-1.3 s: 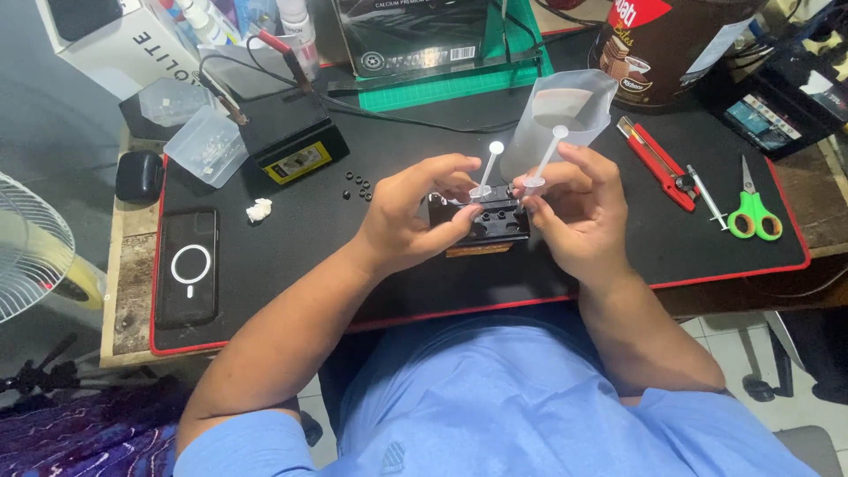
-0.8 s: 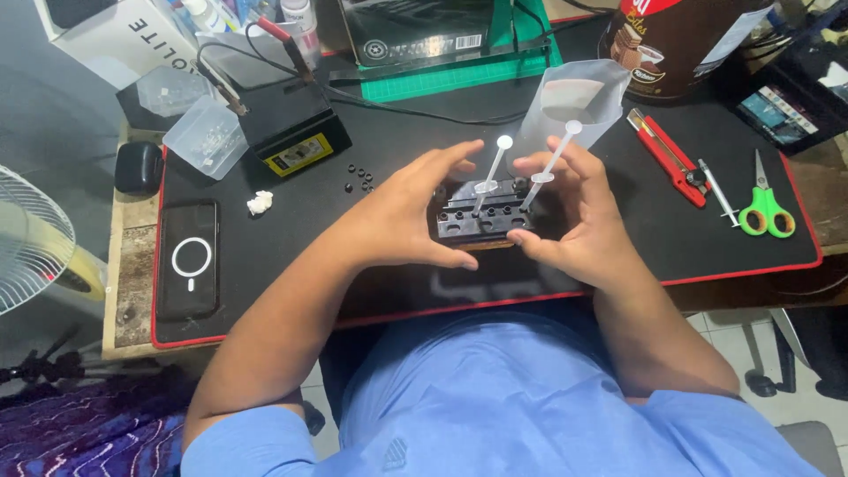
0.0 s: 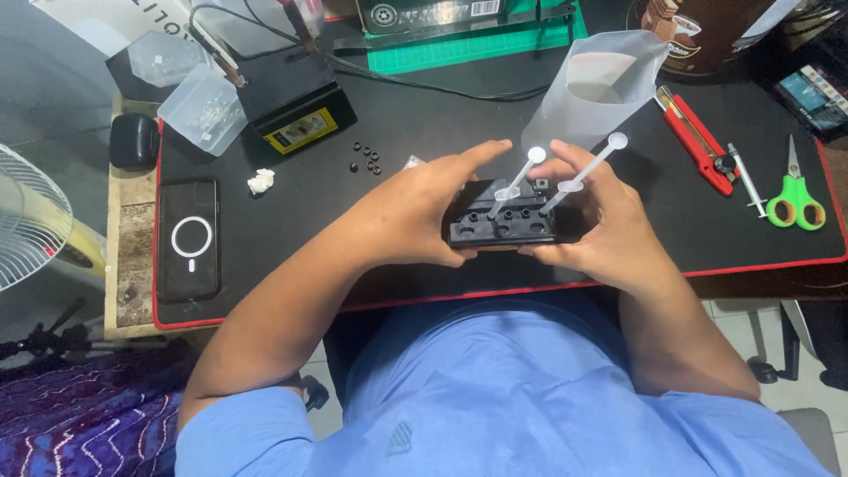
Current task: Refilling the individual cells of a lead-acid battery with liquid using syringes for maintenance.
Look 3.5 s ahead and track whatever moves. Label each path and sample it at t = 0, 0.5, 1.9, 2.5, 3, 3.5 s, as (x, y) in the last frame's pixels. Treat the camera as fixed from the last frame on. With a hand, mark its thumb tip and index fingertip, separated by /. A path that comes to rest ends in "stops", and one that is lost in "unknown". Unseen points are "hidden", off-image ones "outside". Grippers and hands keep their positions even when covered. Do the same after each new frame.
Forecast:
small black lead-acid battery with open cells: (501, 219) (504, 236) (516, 234) stops
clear syringe with white plunger: (510, 191) (510, 191) (520, 213) stops
clear syringe with translucent plunger: (575, 182) (575, 182) (575, 182) (580, 205) stops
left hand: (469, 257)/(506, 146) (470, 294)/(516, 168) (511, 238)/(500, 139) (510, 232)/(510, 173) (511, 229)/(530, 183) (510, 230)/(528, 181)
right hand: (523, 249)/(553, 147) (530, 272)/(542, 170) (560, 247)/(612, 152) (567, 225)/(651, 157) (657, 164)/(744, 43) (589, 128)/(657, 8)

